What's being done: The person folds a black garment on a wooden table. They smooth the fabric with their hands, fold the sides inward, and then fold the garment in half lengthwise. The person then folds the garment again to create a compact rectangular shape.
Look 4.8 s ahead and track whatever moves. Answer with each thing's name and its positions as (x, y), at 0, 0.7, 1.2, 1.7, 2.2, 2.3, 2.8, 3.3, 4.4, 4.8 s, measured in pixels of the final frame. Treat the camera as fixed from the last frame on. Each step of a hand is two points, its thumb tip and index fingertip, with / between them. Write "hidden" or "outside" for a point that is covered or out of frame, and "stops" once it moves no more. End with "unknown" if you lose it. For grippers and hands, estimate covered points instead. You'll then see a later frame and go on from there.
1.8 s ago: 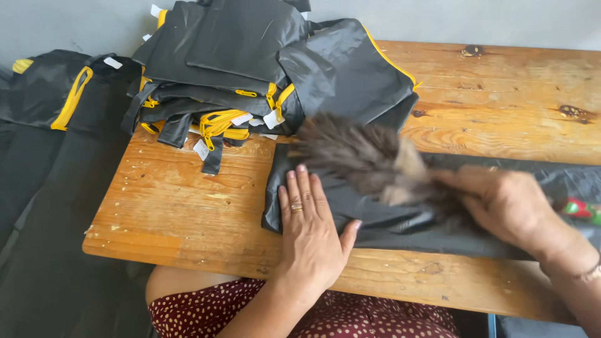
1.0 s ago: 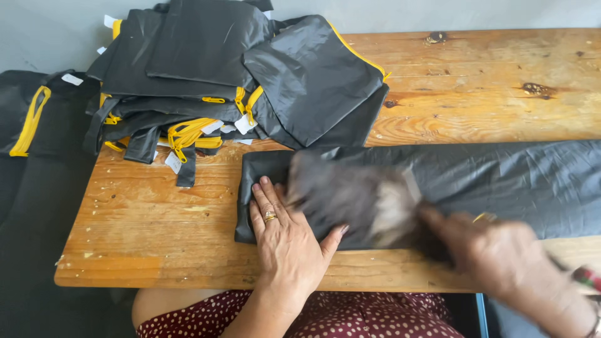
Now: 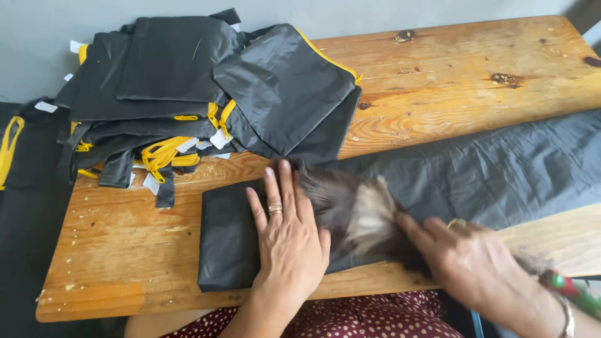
feather duster: (390, 223) (412, 215) (446, 201) (476, 182) (489, 182) (450, 198) (409, 212) (392, 231) (467, 182) (428, 215)
long folded black garment: (432, 188) (436, 194) (366, 218) (361, 204) (360, 204) (355, 202) (346, 205) (288, 228) stops
left hand: (327, 232)/(296, 173) (326, 239)/(277, 196) (339, 235)/(302, 191) (344, 237)/(318, 187) (353, 240)/(331, 189) (366, 226)/(333, 186) (386, 239)/(347, 211) (357, 249)/(306, 199) (375, 226)/(343, 178) (377, 230)/(345, 182)
right hand: (434, 249)/(401, 215) (458, 248)/(429, 216) (487, 248)/(464, 204) (506, 225)/(494, 188) (520, 224)/(507, 187) (502, 256)/(471, 201) (459, 256)/(434, 208) (438, 273)/(413, 226) (519, 233)/(493, 189) (478, 259)/(452, 210)

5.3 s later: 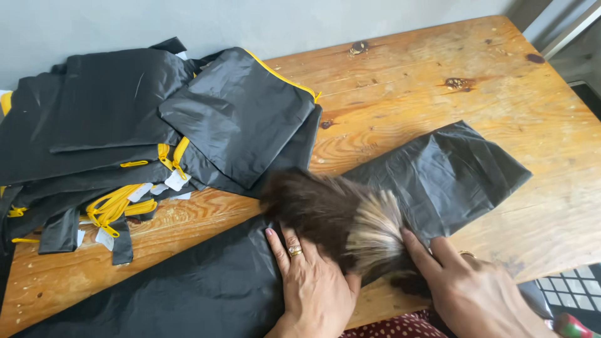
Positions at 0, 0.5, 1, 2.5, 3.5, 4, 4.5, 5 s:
feather duster: (390, 239) (455, 173) (457, 160) (441, 186) (358, 222) (366, 168) (377, 186) (379, 194)
long folded black garment: (258, 268) (263, 266) (260, 267) (254, 281) (298, 286) (283, 268) (311, 256) (314, 249)
left hand: (359, 269)/(316, 246) (354, 258)/(313, 212) (355, 259)/(314, 213) (359, 264)/(313, 218) (288, 272)/(257, 284) (265, 280)/(214, 234) (319, 278)/(281, 236) (329, 278)/(282, 232)
right hand: (445, 278)/(408, 233) (490, 235)/(470, 178) (486, 216)/(477, 168) (477, 229)/(462, 195) (384, 242)/(360, 181) (387, 196)/(378, 165) (403, 226)/(401, 196) (423, 216)/(402, 190)

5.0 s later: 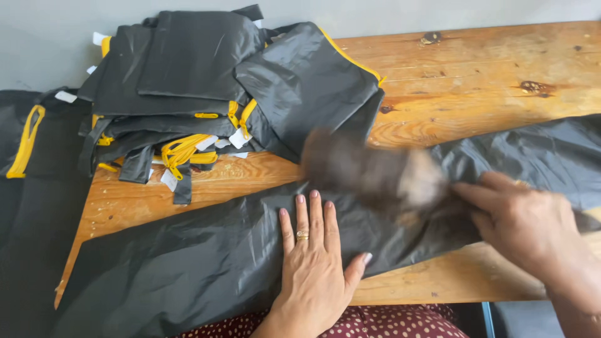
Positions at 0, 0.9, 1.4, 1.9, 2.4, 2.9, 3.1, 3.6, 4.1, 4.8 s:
feather duster: (430, 186) (358, 97) (349, 103) (358, 101) stops
long folded black garment: (357, 225) (377, 221) (378, 220) (367, 222) (365, 222) (375, 227) (378, 227) (358, 238) (281, 242) (263, 248)
left hand: (367, 256)/(329, 203) (370, 279)/(358, 217) (384, 285)/(353, 223) (343, 280)/(339, 233) (314, 256)/(295, 209) (330, 244)/(318, 183) (336, 237)/(314, 180) (359, 252)/(346, 199) (406, 252)/(392, 193) (373, 249)/(355, 201)
right hand: (474, 214)/(456, 185) (387, 92)/(374, 83) (368, 115)/(365, 64) (407, 232)/(397, 181) (427, 172)/(420, 142) (446, 203)/(428, 154) (446, 207)/(439, 167) (427, 228)/(426, 188) (385, 233)/(402, 178) (424, 234)/(449, 188)

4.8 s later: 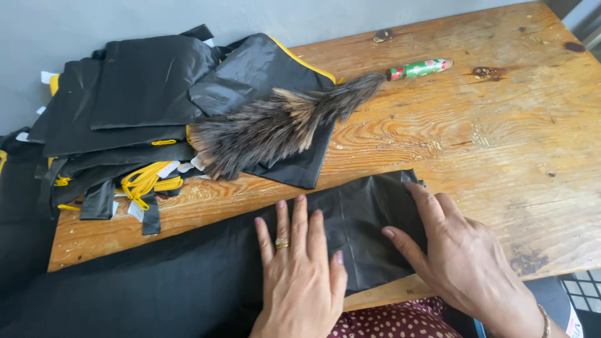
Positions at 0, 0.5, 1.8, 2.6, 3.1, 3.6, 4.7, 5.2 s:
long folded black garment: (230, 272) (227, 265) (212, 269) (211, 268) (211, 272) (210, 272) (179, 295) (192, 280)
left hand: (341, 257)/(319, 211) (357, 243)/(331, 191) (362, 233)/(320, 183) (360, 235)/(322, 185) (355, 239)/(321, 185) (354, 241)/(320, 186) (299, 301)/(270, 243) (272, 277)/(280, 252)
right hand: (389, 235)/(408, 186) (387, 200)/(385, 185) (383, 194)/(387, 177) (332, 257)/(341, 183) (338, 237)/(345, 175) (339, 236)/(344, 177) (345, 274)/(326, 195) (338, 258)/(322, 221)

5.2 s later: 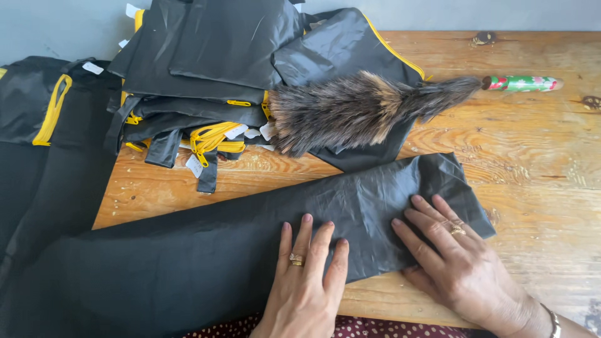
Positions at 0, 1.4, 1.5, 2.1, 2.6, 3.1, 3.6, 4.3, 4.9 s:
long folded black garment: (249, 249) (369, 236) (376, 237) (389, 256) (384, 255) (367, 240) (387, 251) (378, 252) (362, 251)
left hand: (332, 267)/(342, 243) (313, 222)/(318, 175) (316, 217)/(314, 192) (345, 227)/(335, 220) (299, 220)/(310, 230) (331, 212)/(323, 201) (306, 215)/(315, 221) (334, 211)/(334, 199) (302, 214)/(287, 213)
right hand: (401, 264)/(395, 223) (520, 194)/(523, 194) (512, 183)/(507, 173) (461, 216)/(481, 216) (486, 214)/(504, 209) (416, 279)/(411, 221) (470, 278)/(447, 234) (399, 285)/(406, 229) (410, 278)/(409, 225)

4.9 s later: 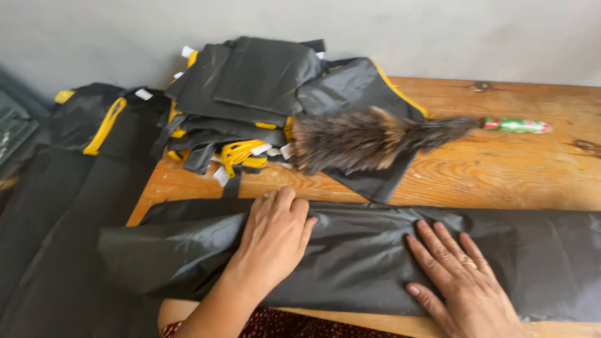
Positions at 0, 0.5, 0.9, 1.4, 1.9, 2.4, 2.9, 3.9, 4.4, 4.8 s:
long folded black garment: (366, 258) (348, 251) (391, 261) (395, 253) (352, 244) (368, 250) (379, 253) (401, 244) (375, 250) (345, 249)
left hand: (314, 220)/(300, 219) (213, 212)/(216, 215) (395, 280)/(369, 227) (373, 267)/(363, 216) (434, 307)/(411, 244) (445, 299)/(455, 277) (434, 303)/(440, 278) (468, 275)/(472, 275) (433, 304)/(449, 283) (406, 305)/(389, 271)
right hand: (411, 290)/(409, 237) (416, 285)/(409, 235) (452, 299)/(438, 245) (381, 285)/(374, 233) (380, 227)/(376, 222) (359, 252)/(384, 248) (345, 262)/(362, 255) (303, 295)/(312, 296) (299, 241)/(327, 234) (317, 231)/(315, 205)

